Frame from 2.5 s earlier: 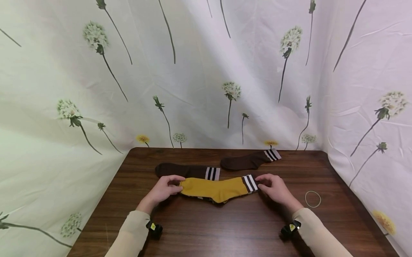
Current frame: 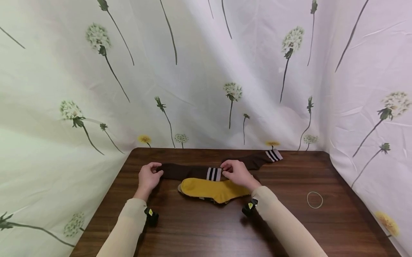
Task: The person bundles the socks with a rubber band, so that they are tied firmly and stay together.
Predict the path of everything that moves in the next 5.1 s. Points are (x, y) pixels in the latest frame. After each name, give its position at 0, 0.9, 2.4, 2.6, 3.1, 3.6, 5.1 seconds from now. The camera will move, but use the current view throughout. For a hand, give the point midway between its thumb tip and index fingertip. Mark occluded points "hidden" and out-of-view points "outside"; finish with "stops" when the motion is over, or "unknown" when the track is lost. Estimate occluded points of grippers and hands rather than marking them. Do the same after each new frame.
brown sock with striped cuff: (190, 171) (190, 172) (192, 170) (192, 169) (194, 168) (199, 168) (215, 176)
left hand: (154, 168) (157, 168) (154, 166) (154, 165) (156, 163) (160, 160) (173, 170)
right hand: (214, 169) (210, 174) (210, 167) (211, 165) (215, 160) (222, 159) (241, 165)

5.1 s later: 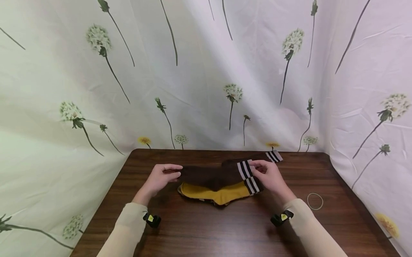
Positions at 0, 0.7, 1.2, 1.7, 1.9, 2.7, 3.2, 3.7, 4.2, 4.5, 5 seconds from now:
brown sock with striped cuff: (216, 177) (221, 183) (222, 191) (221, 191) (221, 192) (222, 193) (222, 192) (223, 192) (223, 192) (224, 190) (226, 190)
left hand: (173, 171) (177, 176) (179, 182) (179, 181) (180, 183) (181, 184) (182, 184) (182, 184) (183, 183) (184, 182) (185, 175)
right hand: (241, 166) (249, 173) (252, 177) (249, 179) (250, 180) (251, 183) (251, 184) (251, 185) (252, 185) (252, 184) (256, 181)

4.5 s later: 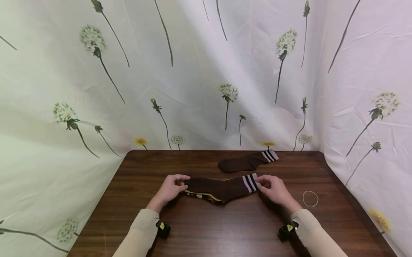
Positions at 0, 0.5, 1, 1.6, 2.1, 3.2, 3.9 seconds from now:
left hand: (181, 183) (182, 175) (197, 171) (213, 173) (217, 171) (214, 171) (210, 167)
right hand: (249, 183) (252, 180) (257, 172) (261, 163) (264, 161) (262, 160) (260, 160)

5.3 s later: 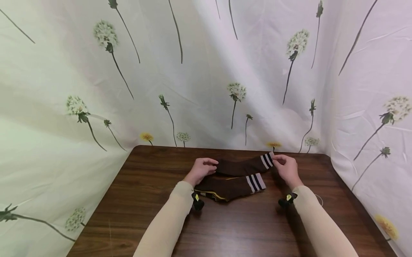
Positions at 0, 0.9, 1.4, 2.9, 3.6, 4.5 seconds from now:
brown sock with striped cuff: (245, 167) (239, 164) (235, 168) (228, 178) (227, 182) (227, 184)
left hand: (209, 165) (202, 160) (196, 160) (186, 169) (185, 173) (185, 176)
right hand: (265, 159) (260, 152) (258, 155) (255, 170) (253, 176) (254, 179)

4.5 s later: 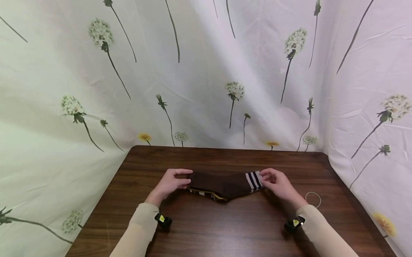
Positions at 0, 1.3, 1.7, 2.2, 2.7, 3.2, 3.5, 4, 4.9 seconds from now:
left hand: (183, 177) (184, 177) (183, 179) (193, 173) (221, 177) (230, 179) (232, 180) stops
right hand: (252, 178) (252, 182) (253, 183) (258, 184) (271, 185) (291, 187) (297, 193) stops

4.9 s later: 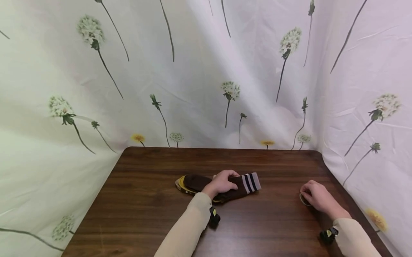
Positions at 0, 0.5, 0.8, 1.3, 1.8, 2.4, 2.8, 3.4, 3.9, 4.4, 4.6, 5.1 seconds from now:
thin pale rubber band: (305, 198) (303, 197) (295, 192) (285, 190) (268, 183) (270, 181) (268, 180) (270, 175) (259, 174) (248, 174) (246, 175) (239, 179)
right hand: (293, 194) (291, 192) (283, 189) (273, 180) (262, 175) (261, 173) (259, 178) (258, 174) (247, 174) (236, 174) (234, 174) (229, 179)

